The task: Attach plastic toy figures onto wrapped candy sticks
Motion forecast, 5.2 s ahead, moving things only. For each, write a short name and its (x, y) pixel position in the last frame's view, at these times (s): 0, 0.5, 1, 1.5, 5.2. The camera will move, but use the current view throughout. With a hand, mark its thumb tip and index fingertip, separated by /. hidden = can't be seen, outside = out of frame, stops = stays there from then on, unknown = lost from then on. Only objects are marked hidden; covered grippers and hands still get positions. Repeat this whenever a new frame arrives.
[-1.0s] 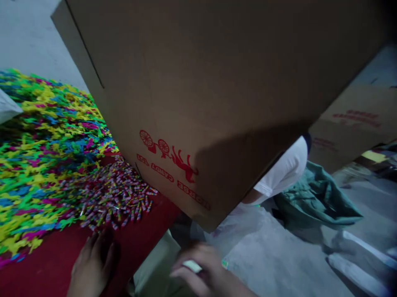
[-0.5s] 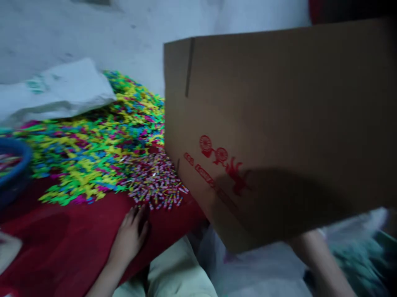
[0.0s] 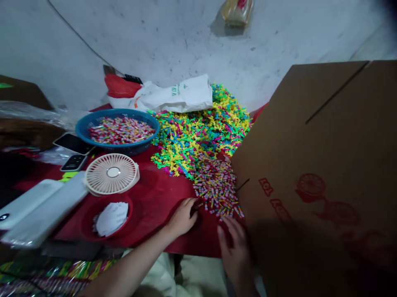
small cream desk fan: (112, 173) (112, 173) (112, 173) (112, 173) (126, 144)
left hand: (194, 211)/(198, 199) (172, 171)/(168, 163) (183, 207)/(185, 194) (149, 186)/(137, 170) (124, 145)/(117, 136)
right hand: (212, 228)/(214, 215) (204, 219)/(203, 210) (204, 219)/(201, 209) (207, 221)/(209, 226) (207, 218)/(209, 223)

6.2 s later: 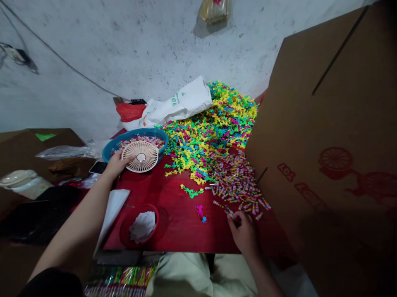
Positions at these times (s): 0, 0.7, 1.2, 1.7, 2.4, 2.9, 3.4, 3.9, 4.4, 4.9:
pink toy figure with blue wheels: (201, 213) (202, 212) (202, 209) (202, 206) (201, 243) (199, 255) (204, 260) (214, 239) (217, 244) (222, 254)
wrapped candy stick: (230, 213) (230, 220) (226, 222) (228, 229) (232, 245) (237, 254) (239, 260) (236, 250) (239, 255) (239, 260)
left hand: (140, 151)/(133, 152) (202, 216)/(206, 208) (190, 215)/(192, 212) (209, 211)/(207, 216) (218, 240)/(214, 242) (219, 254)/(215, 252) (224, 263)/(221, 260) (211, 236)/(215, 238) (215, 251)/(209, 221) (207, 245)/(221, 248)
right hand: (229, 214)/(233, 220) (227, 219)/(226, 218) (224, 221)/(223, 224) unknown

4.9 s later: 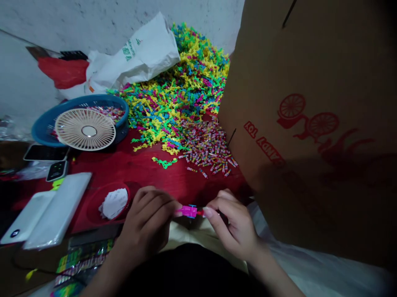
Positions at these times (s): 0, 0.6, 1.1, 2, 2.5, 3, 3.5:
small cream desk fan: (86, 130) (86, 130) (86, 130) (97, 144) (102, 152) (116, 156) (128, 154)
pink toy figure with blue wheels: (187, 212) (189, 218) (189, 219) (150, 167) (130, 175) (114, 182) (114, 182)
wrapped candy stick: (202, 213) (204, 221) (204, 222) (170, 161) (148, 171) (130, 179) (130, 179)
left hand: (169, 209)/(181, 209) (172, 215)/(183, 215) (170, 218)/(184, 216) (145, 168)/(145, 169) (142, 161)/(137, 160) (115, 158)/(115, 144) (108, 141)/(111, 135)
right hand: (206, 210)/(207, 221) (209, 212)/(215, 234) (207, 212)/(212, 236) (215, 174)/(210, 176) (201, 179)/(203, 174) (201, 181)/(203, 175) (186, 183)/(191, 169)

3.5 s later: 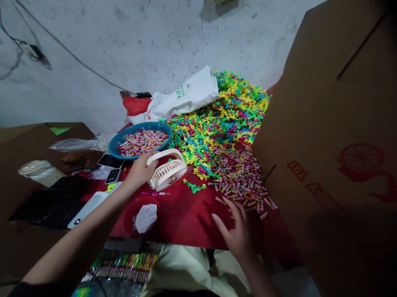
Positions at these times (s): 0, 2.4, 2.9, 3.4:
small cream desk fan: (167, 172) (153, 149) (150, 151) (154, 147)
left hand: (157, 160)/(159, 154) (145, 143)/(145, 145) (146, 143)/(146, 142) (142, 157)/(146, 154)
right hand: (217, 214)/(224, 199) (211, 212)/(211, 217) (157, 165)/(156, 137) (163, 152)/(161, 140)

